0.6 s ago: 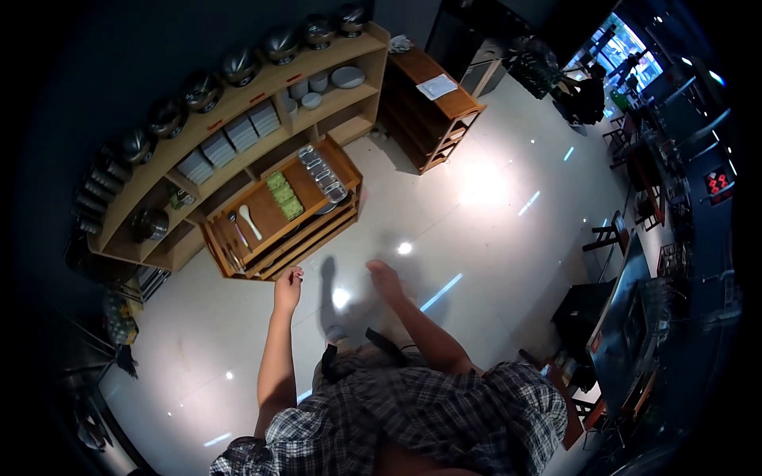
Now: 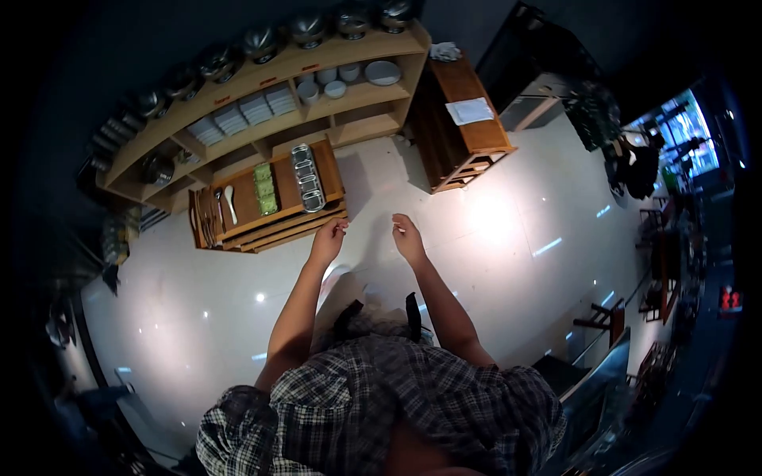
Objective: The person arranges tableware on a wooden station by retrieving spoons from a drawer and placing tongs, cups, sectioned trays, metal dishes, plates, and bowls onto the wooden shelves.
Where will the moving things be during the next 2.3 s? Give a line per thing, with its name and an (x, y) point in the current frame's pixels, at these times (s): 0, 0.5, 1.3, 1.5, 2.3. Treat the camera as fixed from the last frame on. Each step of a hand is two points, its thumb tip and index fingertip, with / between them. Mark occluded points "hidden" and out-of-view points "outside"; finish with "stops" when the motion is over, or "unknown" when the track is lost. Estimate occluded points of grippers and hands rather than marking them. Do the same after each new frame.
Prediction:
left hand: (339, 226)/(342, 221) (334, 131)/(331, 113) (350, 97)/(341, 83) (353, 101)/(342, 90) (343, 120)/(333, 110)
right hand: (393, 228)/(393, 214) (394, 135)/(394, 120) (387, 91)/(383, 77) (379, 92)/(374, 79) (329, 104)/(325, 96)

